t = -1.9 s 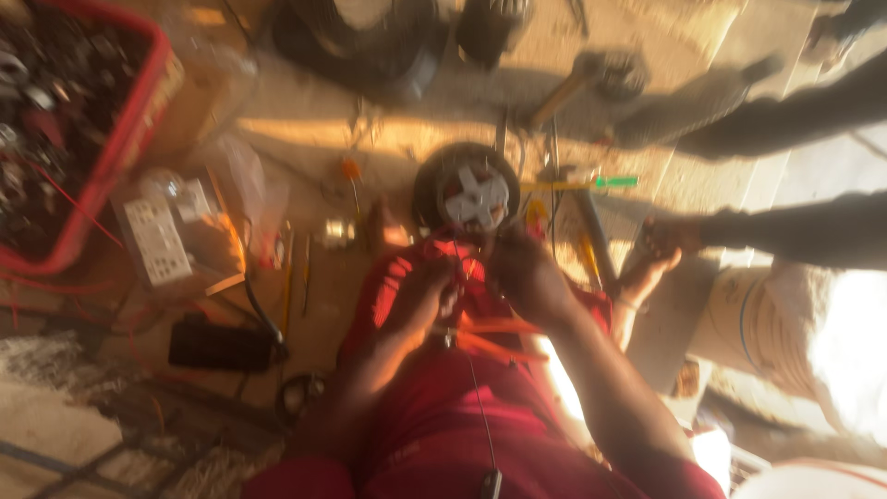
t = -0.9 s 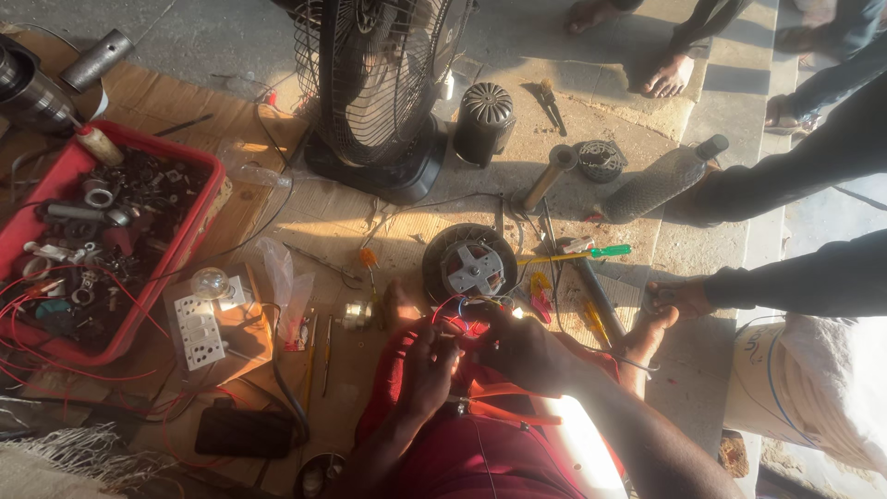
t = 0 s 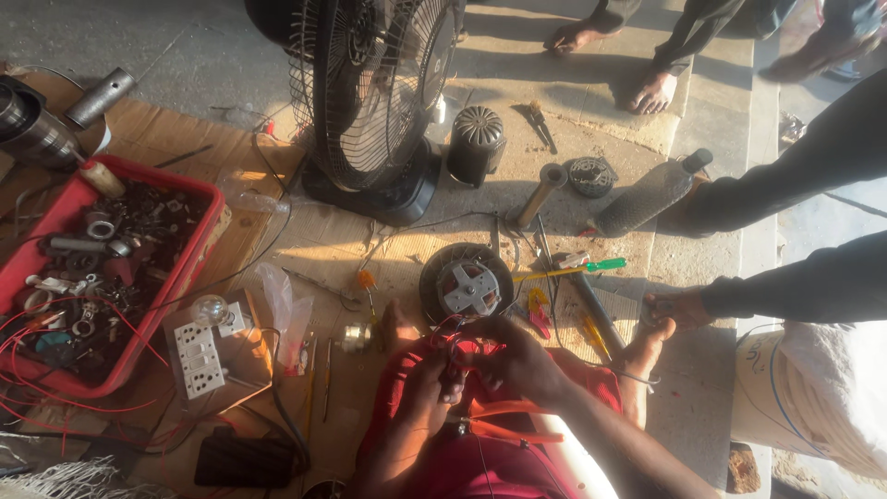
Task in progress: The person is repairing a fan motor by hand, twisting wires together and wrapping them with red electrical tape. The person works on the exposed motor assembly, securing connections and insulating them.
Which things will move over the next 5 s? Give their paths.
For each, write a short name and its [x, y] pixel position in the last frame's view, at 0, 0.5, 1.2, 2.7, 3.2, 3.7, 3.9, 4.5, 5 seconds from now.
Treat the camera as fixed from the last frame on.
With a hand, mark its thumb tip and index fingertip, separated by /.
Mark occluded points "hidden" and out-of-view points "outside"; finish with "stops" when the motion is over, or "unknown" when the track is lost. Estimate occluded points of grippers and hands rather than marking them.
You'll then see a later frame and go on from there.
red electrical tape roll: [539, 320] [539, 320] [539, 320] [539, 320] hidden hidden hidden [536, 275] [462, 324]
bunch of colored motor wires: [455, 335] [462, 335] [454, 330] [460, 317] [460, 315] [473, 328] [478, 331] [465, 331] [464, 342]
left hand: [442, 348]/[460, 351] [458, 362]/[462, 360] [443, 340]/[456, 360] [453, 341]/[462, 344] [455, 324]/[459, 325] [476, 325]/[474, 316] [466, 339]/[474, 348] [448, 343]/[457, 348] [454, 349]/[461, 359]
right hand: [470, 351]/[467, 325] [484, 368]/[482, 364] [469, 372]/[459, 346] [464, 360]/[456, 335] [461, 334]/[459, 326] [514, 307]/[511, 297] [572, 283]/[565, 292] [514, 305]/[504, 290] [477, 349]/[455, 310]

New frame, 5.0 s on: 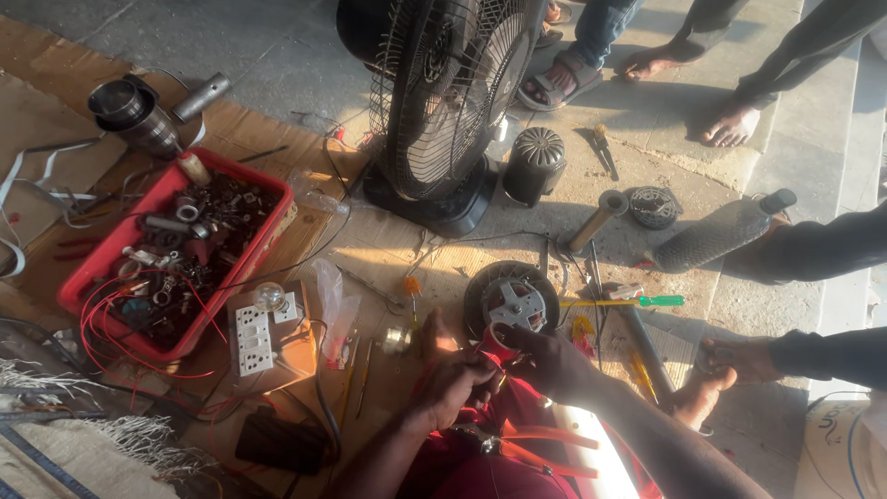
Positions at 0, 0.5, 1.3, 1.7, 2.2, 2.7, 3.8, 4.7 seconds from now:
red electrical tape roll: [502, 342] [504, 351] [535, 315] [537, 313] [543, 309] [547, 303] [539, 314] [546, 309]
bunch of colored motor wires: [502, 359] [495, 369] [526, 351] [527, 348] [530, 344] stops
left hand: [491, 364]/[496, 375] [505, 358]/[507, 361] [511, 350]/[512, 330] [531, 357]/[515, 345] [506, 327]/[511, 334] [508, 330]/[505, 326] [508, 331]/[519, 339] [524, 334]/[516, 331]
right hand: [514, 368]/[496, 325] [509, 371]/[503, 361] [537, 351]/[528, 333] [532, 333]/[520, 317] [533, 333]/[524, 317] [533, 328]/[528, 314] [533, 339]/[518, 321] [526, 333]/[520, 318]

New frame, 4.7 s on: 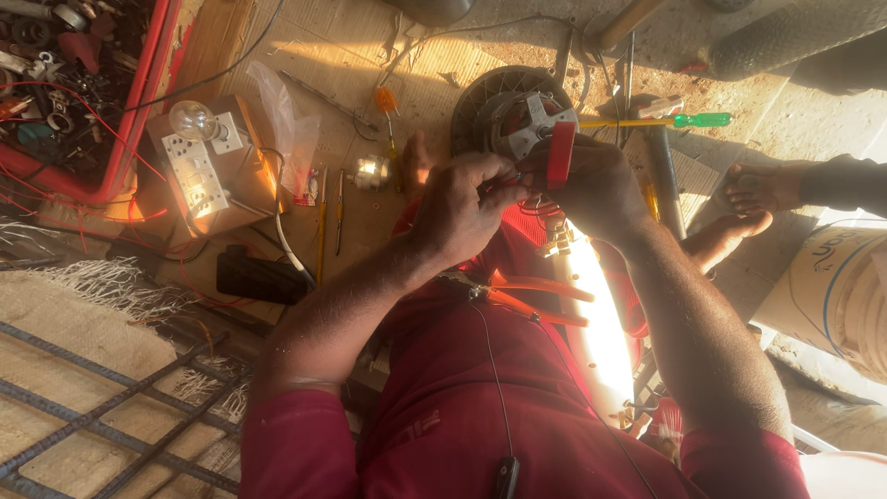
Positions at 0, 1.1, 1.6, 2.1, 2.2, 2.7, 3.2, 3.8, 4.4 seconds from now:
red electrical tape roll: [561, 154] [642, 125] [682, 178] [587, 186] [479, 229] [632, 140] [589, 168] [553, 203] [541, 193]
bunch of colored motor wires: [534, 198] [543, 190] [540, 199] [514, 181] [524, 186] [529, 192] [532, 191] [520, 208] [517, 199]
left hand: [529, 191]/[518, 185] [518, 178]/[521, 173] [533, 173]/[535, 170] [447, 198]/[458, 180] [462, 202]/[480, 191] [493, 215]/[512, 206] [517, 213]/[525, 191] [502, 234]/[507, 218] [512, 223]/[512, 223]
right hand: [531, 186]/[525, 167] [593, 158]/[595, 134] [651, 197]/[644, 179] [557, 227]/[546, 213] [478, 266]/[467, 247] [598, 159]/[589, 138] [597, 186]/[595, 152] [553, 216]/[550, 196] [555, 229]/[544, 208]

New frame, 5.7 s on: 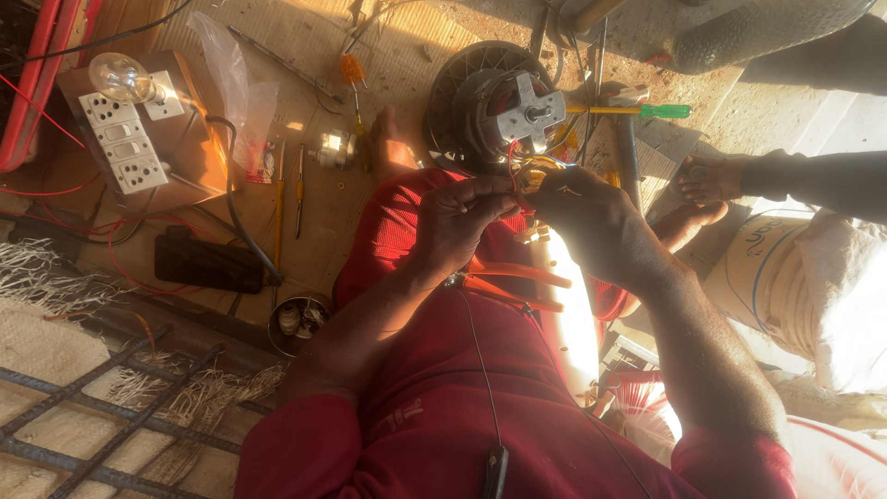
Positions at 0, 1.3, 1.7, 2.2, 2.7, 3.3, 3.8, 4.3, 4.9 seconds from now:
red electrical tape roll: hidden [495, 156] [492, 178] [479, 185] [479, 198] [491, 185] [489, 184] [523, 197] [492, 185]
bunch of colored motor wires: [525, 180] [522, 187] [518, 190] [508, 181] [511, 192] [508, 196] [510, 178] [524, 175] [529, 173]
left hand: [505, 198]/[511, 185] [492, 216]/[507, 202] [477, 204]/[492, 198] [491, 199]/[492, 174] [492, 201]/[503, 192] [480, 203]/[498, 205] [476, 190]/[477, 170] [499, 187]/[508, 176] [498, 195]/[494, 152]
right hand: [557, 219]/[527, 195] [495, 141]/[480, 119] [526, 201]/[502, 181] [511, 208]/[508, 201] [493, 212]/[489, 197] [513, 212]/[497, 185] [517, 210]/[504, 199] [538, 200]/[545, 202] [553, 202]/[532, 187]

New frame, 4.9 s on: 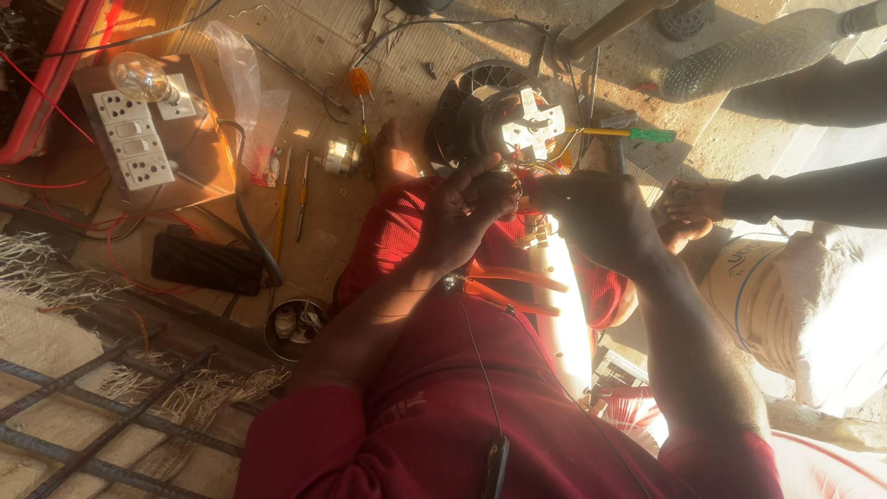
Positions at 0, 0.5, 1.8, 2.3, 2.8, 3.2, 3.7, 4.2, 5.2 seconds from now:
red electrical tape roll: [496, 191] [513, 195] [472, 169] [486, 185] [496, 197] [505, 206] [498, 182] [488, 193] [490, 199]
bunch of colored motor wires: [531, 182] [531, 176] [500, 187] [504, 193] [517, 189] [516, 192] [518, 199] [517, 193] [508, 202]
left hand: [501, 201]/[498, 161] [501, 194]/[511, 178] [487, 204]/[492, 193] [482, 202]/[499, 187] [500, 207]/[496, 182] [493, 197]/[502, 193] [488, 207]/[503, 199] [498, 211]/[495, 204] [473, 204]/[493, 220]
right hand: [553, 209]/[534, 194] [535, 212]/[516, 197] [501, 186]/[482, 125] [512, 208]/[504, 186] [521, 215]/[517, 211] [506, 228]/[513, 219] [532, 178]/[522, 169] [516, 221]/[515, 214] [517, 207]/[501, 178]

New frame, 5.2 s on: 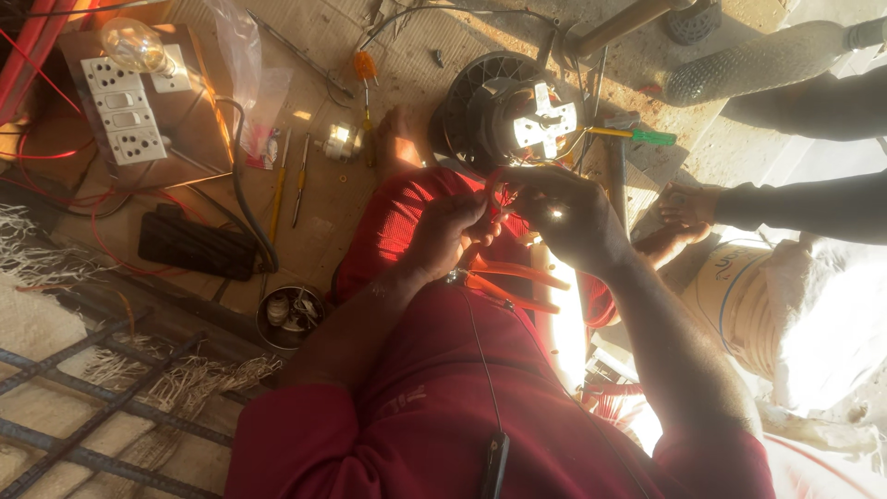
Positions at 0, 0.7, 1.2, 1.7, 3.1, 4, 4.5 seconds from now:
red electrical tape roll: [495, 194] [489, 193] [492, 185] [469, 189] [487, 192] [496, 204] [507, 211]
bunch of colored motor wires: [513, 198] [524, 186] [516, 177] [494, 202] [510, 207] [514, 207] [526, 186]
left hand: [476, 198]/[495, 216] [493, 195]/[508, 187] [484, 198]/[496, 194] [477, 202]/[468, 174] [495, 222]/[501, 207] [485, 190]/[491, 215] [488, 205]/[491, 195]
right hand: [523, 204]/[508, 174] [524, 216]/[524, 218] [519, 210]/[514, 209] [480, 186]/[475, 149] [518, 166]/[488, 162] [505, 229]/[501, 220] [509, 216]/[499, 195]

